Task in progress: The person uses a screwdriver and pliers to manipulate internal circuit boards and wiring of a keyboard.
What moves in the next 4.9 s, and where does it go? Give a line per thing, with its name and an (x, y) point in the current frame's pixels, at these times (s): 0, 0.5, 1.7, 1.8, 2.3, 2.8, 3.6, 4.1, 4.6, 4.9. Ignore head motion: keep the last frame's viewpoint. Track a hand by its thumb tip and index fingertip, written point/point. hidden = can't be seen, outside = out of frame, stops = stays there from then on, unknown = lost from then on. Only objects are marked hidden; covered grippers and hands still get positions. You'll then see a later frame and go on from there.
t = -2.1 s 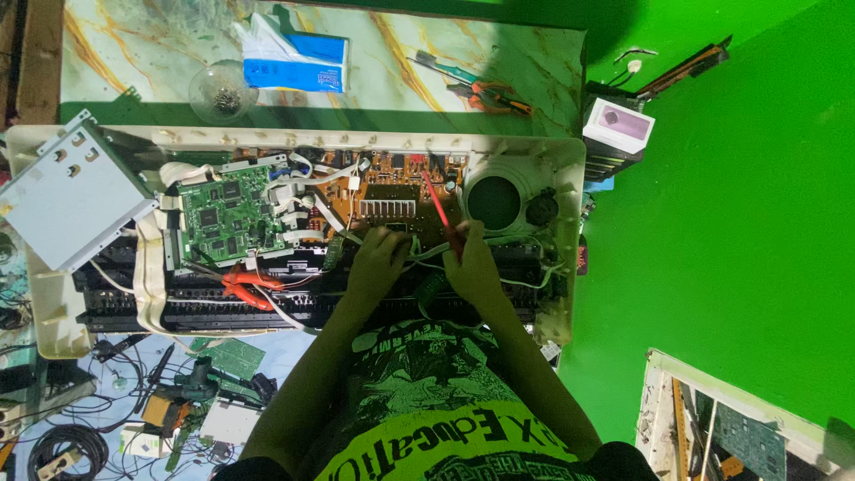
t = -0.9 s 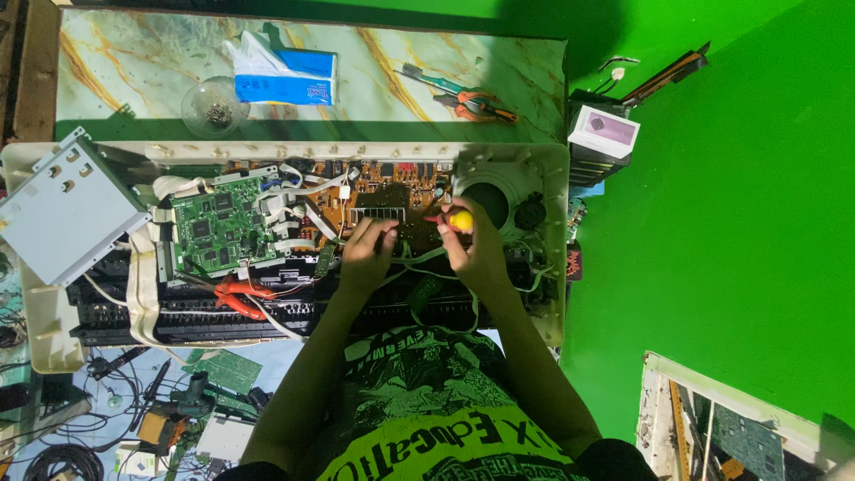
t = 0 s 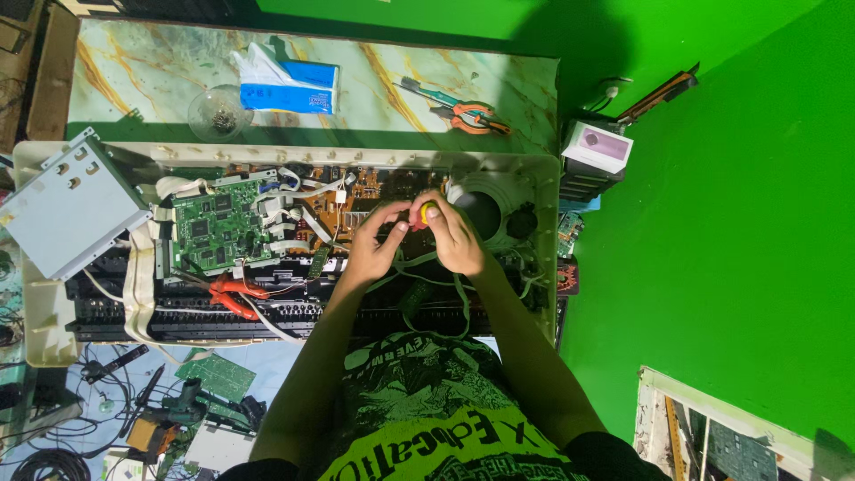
left hand: (405, 225)/(407, 206) (407, 225)/(405, 206) (412, 239)/(416, 220) (416, 240)/(420, 223) (416, 238)/(419, 222) (416, 238)/(417, 223) (413, 241)/(414, 219) (410, 243)/(416, 229) (408, 249)/(417, 225) (407, 244)/(411, 221)
right hand: (432, 207)/(417, 214) (425, 209)/(413, 217) (423, 221)/(415, 220) (419, 224)/(412, 221) (420, 217)/(411, 218) (420, 213)/(412, 219) (408, 222)/(418, 214) stops

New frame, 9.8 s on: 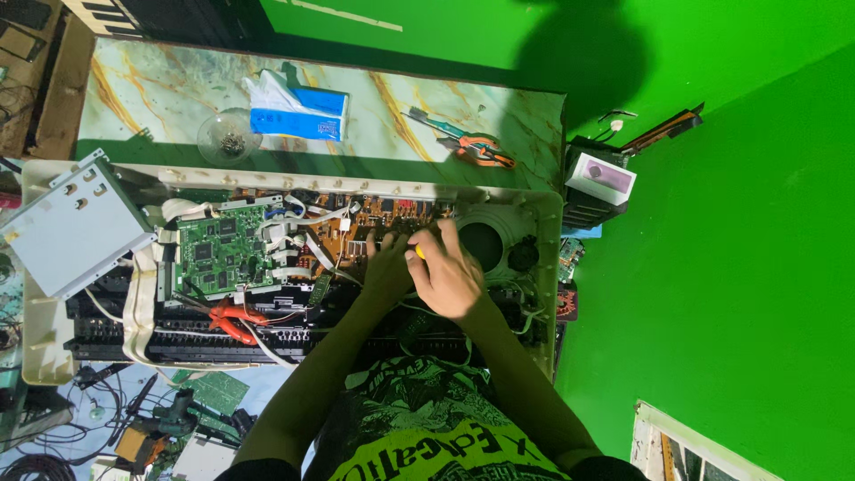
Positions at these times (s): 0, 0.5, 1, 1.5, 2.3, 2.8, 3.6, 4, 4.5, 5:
red screwdriver with yellow cap: (419, 251) (415, 248) (436, 253) (405, 245) (395, 243) (385, 243) stops
left hand: (418, 262)/(417, 246) (417, 265)/(416, 253) (426, 259)/(425, 237) (389, 252)/(385, 249) (389, 274)/(387, 270) (388, 277)/(387, 272) (303, 274)/(298, 259) (193, 201)/(186, 181) (172, 109)/(172, 90) (205, 100)/(203, 83)
right hand: (411, 257)/(417, 243) (417, 264)/(411, 239) (435, 247)/(438, 229) (415, 268)/(425, 261) (417, 272)/(413, 250) (397, 280)/(394, 268) (315, 265)/(317, 255) (234, 202)/(237, 194) (240, 122)/(248, 116) (223, 101)/(232, 96)

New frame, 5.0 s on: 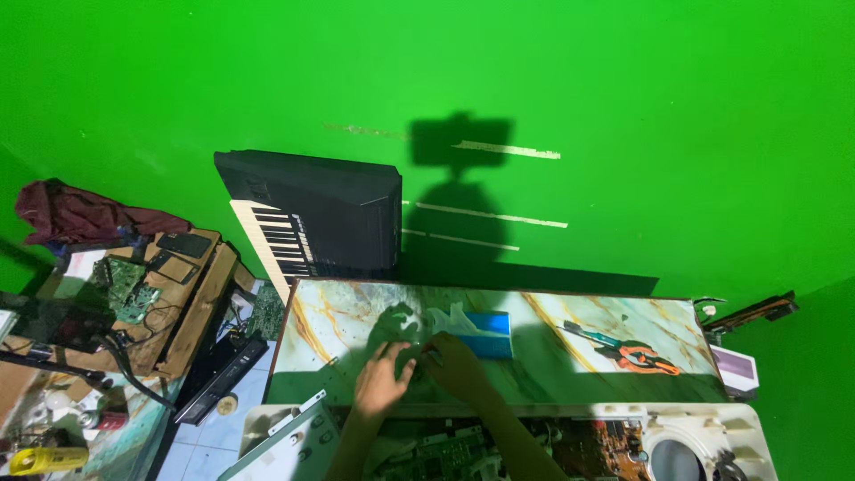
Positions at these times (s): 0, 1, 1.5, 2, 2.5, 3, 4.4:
left hand: (412, 361)/(406, 343) (433, 397)/(429, 378) outside/(499, 480) outside outside outside outside
right hand: (425, 359)/(429, 352) (451, 390)/(450, 372) outside outside outside outside outside

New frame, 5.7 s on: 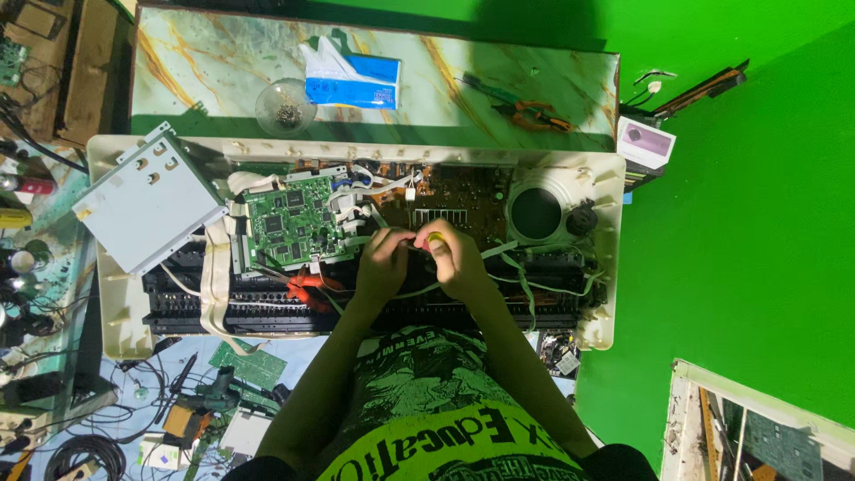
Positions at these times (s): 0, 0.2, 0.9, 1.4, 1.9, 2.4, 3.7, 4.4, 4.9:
left hand: (405, 243)/(411, 234) (403, 246)/(415, 233) (412, 268)/(406, 261) (410, 247)/(408, 236) (427, 255)/(430, 236) (421, 257)/(421, 241) (420, 258)/(422, 233) (423, 259)/(420, 237) (413, 248)/(413, 217)
right hand: (433, 239)/(422, 239) (435, 241)/(420, 240) (432, 240)/(417, 239) (427, 240)/(414, 239) (436, 238)/(426, 235) (421, 240)/(426, 221) (417, 239)/(421, 228) (414, 244)/(415, 239) (422, 238)/(411, 212)

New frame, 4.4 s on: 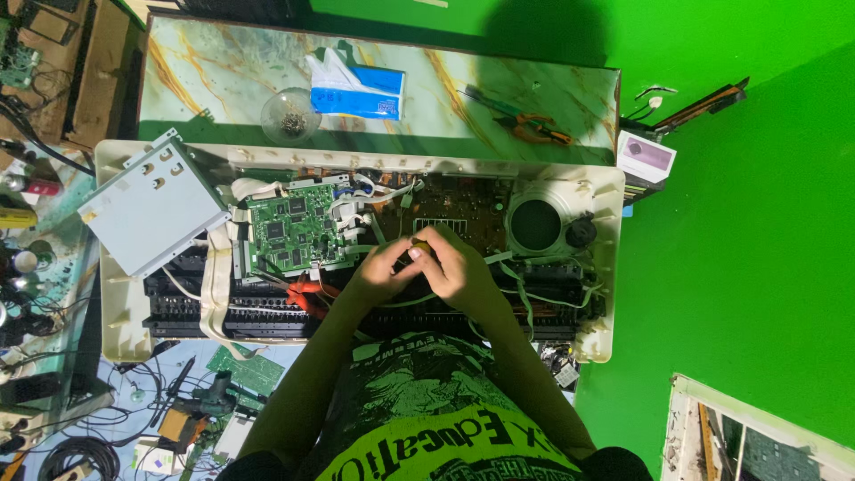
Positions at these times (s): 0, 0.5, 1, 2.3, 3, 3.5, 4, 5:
left hand: (423, 268)/(420, 247) (413, 257)/(414, 227) (412, 252)/(411, 225) (417, 258)/(412, 229) (413, 255)/(412, 236) (406, 260)/(415, 237) (416, 249)/(421, 231) (417, 240)/(421, 234)
right hand: (413, 254)/(414, 249) (421, 248)/(411, 223) (417, 244)/(422, 228) (427, 242)/(424, 228) (419, 245)/(408, 223) (423, 244)/(421, 225) (409, 245)/(415, 230) (418, 242)/(414, 214)

